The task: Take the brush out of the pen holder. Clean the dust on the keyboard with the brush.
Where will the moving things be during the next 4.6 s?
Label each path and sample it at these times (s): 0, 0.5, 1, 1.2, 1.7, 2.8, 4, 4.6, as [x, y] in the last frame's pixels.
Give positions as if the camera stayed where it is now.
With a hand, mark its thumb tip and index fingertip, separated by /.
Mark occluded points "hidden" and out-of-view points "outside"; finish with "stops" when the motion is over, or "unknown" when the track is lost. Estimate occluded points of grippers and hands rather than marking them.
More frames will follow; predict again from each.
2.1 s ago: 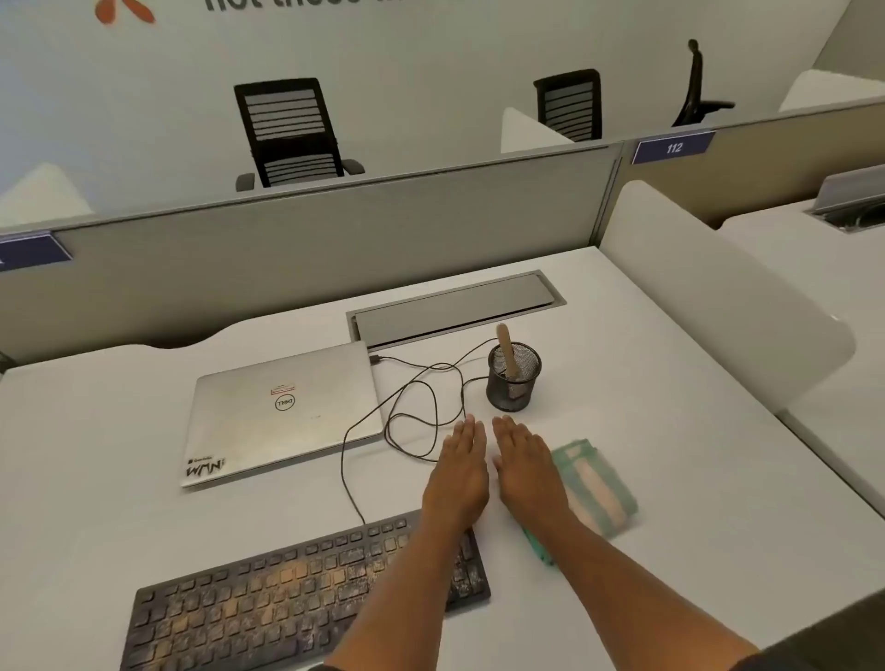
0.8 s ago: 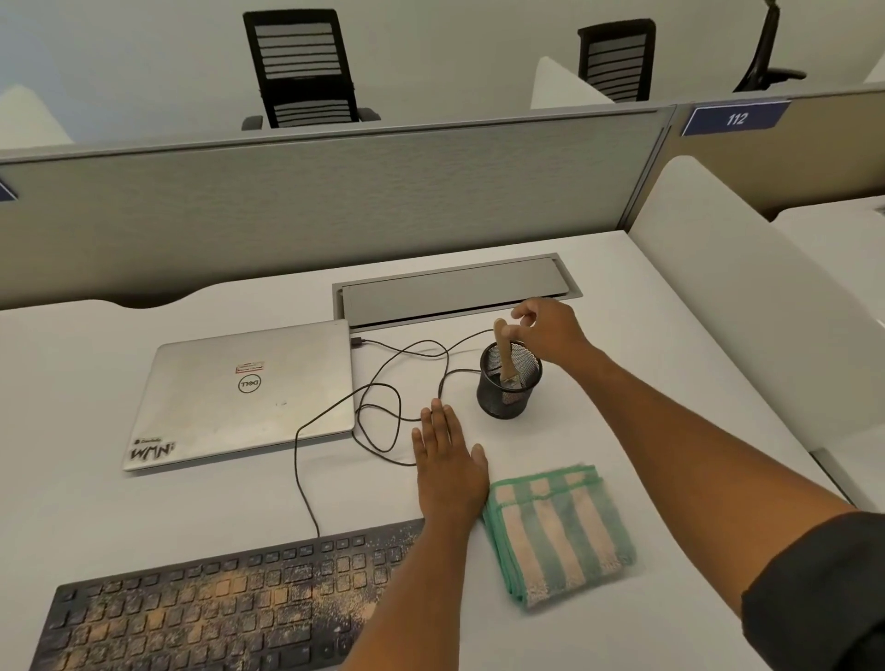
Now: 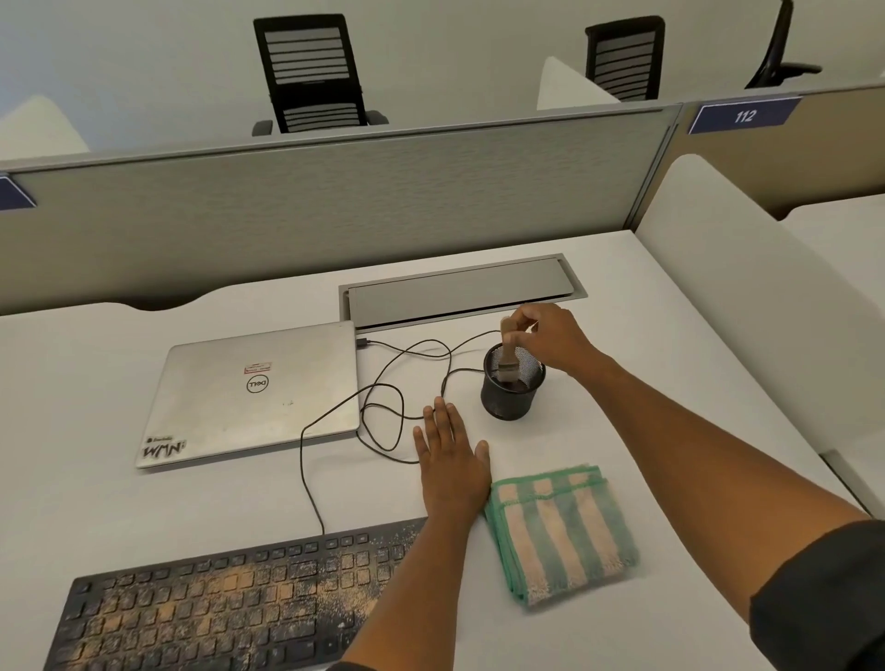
small wooden-handled brush: [509, 354] [524, 390] [497, 455] [464, 478] [267, 583] [51, 600] [31, 637] [38, 669]
left hand: [479, 442]/[443, 402] [482, 441]/[446, 405] [460, 475]/[434, 426] [432, 495]/[416, 443] [252, 573]/[250, 507] outside/[34, 620] outside/[36, 616] outside/[37, 615]
right hand: [509, 337]/[513, 333] [544, 374]/[550, 382] [501, 439]/[505, 446] [454, 462]/[468, 474] [252, 580]/[244, 595] [19, 605]/[15, 617] [7, 638]/[3, 650] outside

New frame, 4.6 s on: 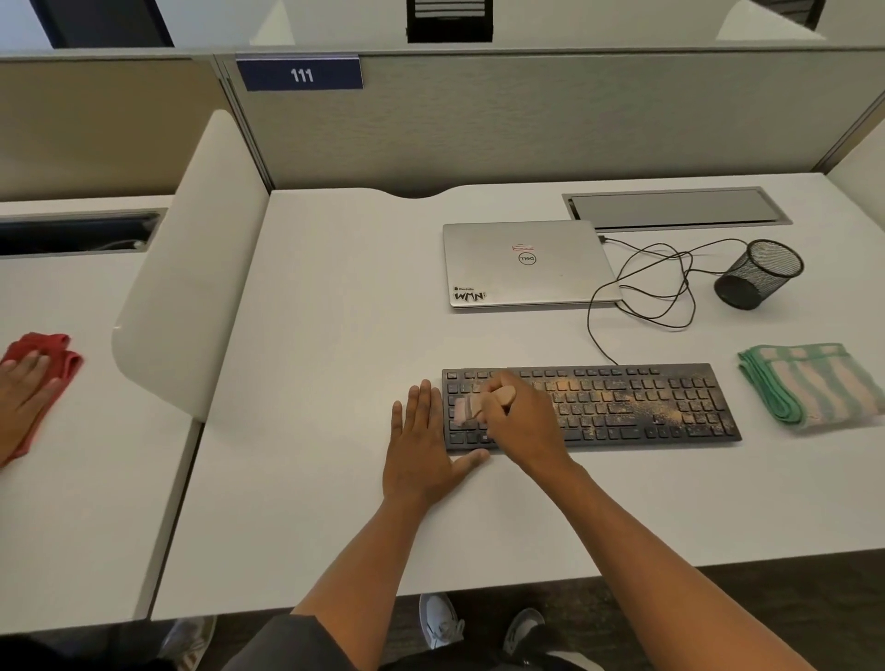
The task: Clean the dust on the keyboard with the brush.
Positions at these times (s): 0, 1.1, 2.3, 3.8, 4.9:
small wooden-handled brush: [483, 403] [494, 424] [489, 412] [495, 376] [485, 361]
right hand: [490, 393]/[488, 401] [494, 418]/[492, 420] [493, 404]/[488, 409] [501, 370]/[494, 370] [489, 357]/[484, 357]

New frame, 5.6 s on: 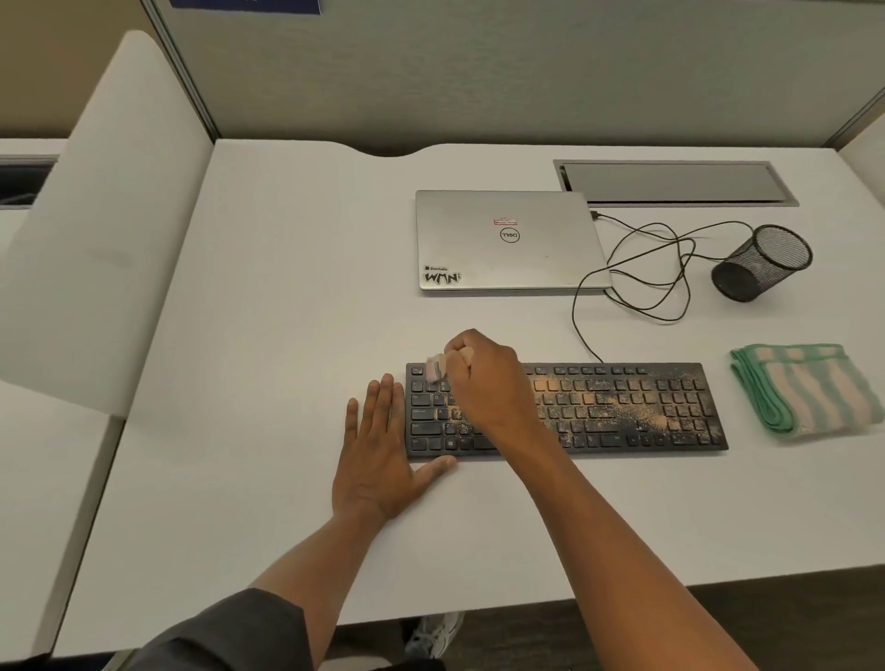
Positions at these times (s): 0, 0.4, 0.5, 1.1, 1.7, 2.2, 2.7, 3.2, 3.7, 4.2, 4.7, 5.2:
small wooden-handled brush: [448, 362] [444, 366] [443, 366] [448, 389] [447, 395] [447, 390] [450, 409] [451, 403] [452, 419] [452, 418] [456, 435] [458, 427]
left hand: [452, 451]/[393, 383] [453, 452]/[393, 382] [453, 452]/[393, 382] [452, 453]/[393, 382] [452, 453]/[393, 384] [451, 455]/[393, 384] [451, 455]/[393, 384] [451, 457]/[393, 384] [447, 471]/[394, 387] [431, 463]/[397, 390] [417, 459]/[396, 391] [418, 458]/[396, 392]
right hand: [456, 348]/[449, 357] [449, 351]/[444, 358] [449, 352]/[444, 358] [448, 362]/[446, 376] [449, 369]/[449, 385] [451, 367]/[451, 387] [452, 376]/[460, 403] [453, 383]/[456, 400] [457, 391]/[459, 415] [455, 406]/[457, 425] [462, 409]/[465, 431] [460, 416]/[462, 434]

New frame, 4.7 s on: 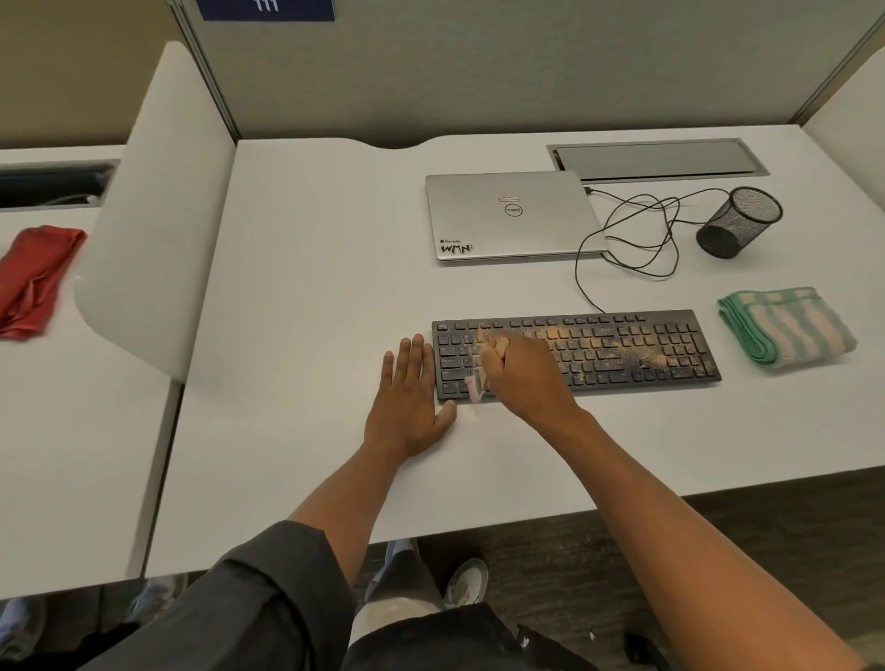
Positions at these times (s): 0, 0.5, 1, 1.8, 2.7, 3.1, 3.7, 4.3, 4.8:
small wooden-handled brush: [485, 367] [487, 359] [477, 355] [467, 351] [479, 353] [489, 327] [476, 299] [484, 291] [486, 302]
right hand: [489, 343]/[493, 363] [489, 348]/[491, 365] [479, 329]/[479, 344] [470, 329]/[474, 350] [480, 321]/[481, 348] [491, 306]/[492, 318] [482, 284]/[476, 293] [490, 278]/[487, 294] [493, 286]/[494, 305]

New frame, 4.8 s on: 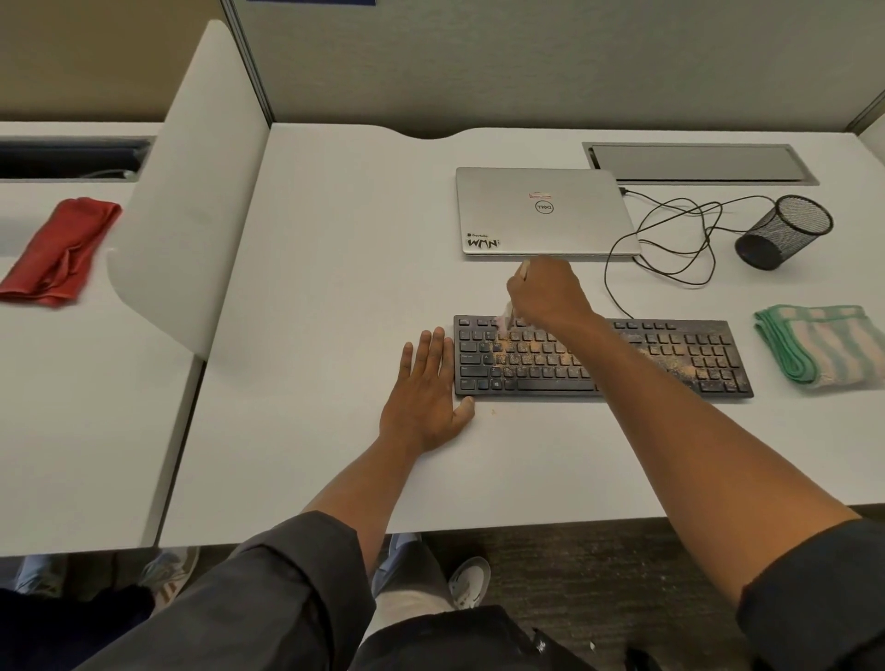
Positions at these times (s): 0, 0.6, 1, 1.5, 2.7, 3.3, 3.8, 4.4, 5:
small wooden-handled brush: [512, 299] [507, 306] [496, 311] [492, 308] [501, 331] [514, 328] [508, 346] [528, 344] [501, 316]
right hand: [521, 284]/[519, 303] [516, 286]/[512, 304] [500, 281]/[503, 300] [493, 280]/[495, 295] [512, 316]/[508, 337] [526, 322]/[515, 332] [524, 334]/[512, 342] [541, 332]/[532, 342] [517, 316]/[500, 319]

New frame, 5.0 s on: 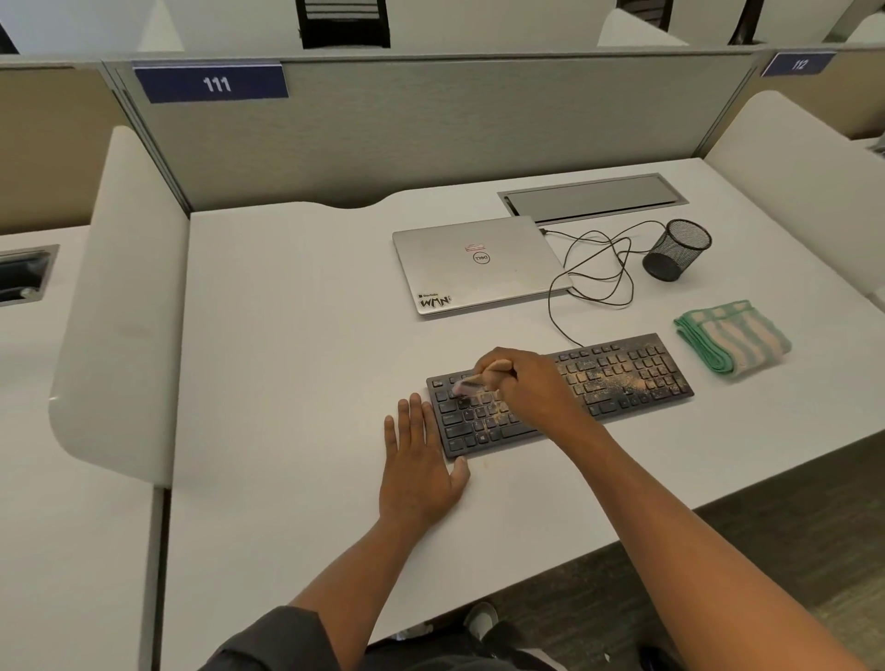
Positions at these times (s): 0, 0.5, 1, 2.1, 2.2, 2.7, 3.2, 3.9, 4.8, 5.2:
small wooden-handled brush: [480, 378] [475, 384] [486, 369] [492, 360] [478, 354] [491, 338] [478, 352] [493, 376] [511, 380] [511, 387]
right hand: [494, 375]/[480, 380] [495, 380]/[480, 385] [498, 354]/[492, 366] [501, 347]/[485, 352] [491, 344]/[477, 347] [499, 324]/[491, 340] [482, 344]/[473, 348] [505, 377]/[487, 381] [510, 377]/[509, 378] [520, 378]/[508, 385]

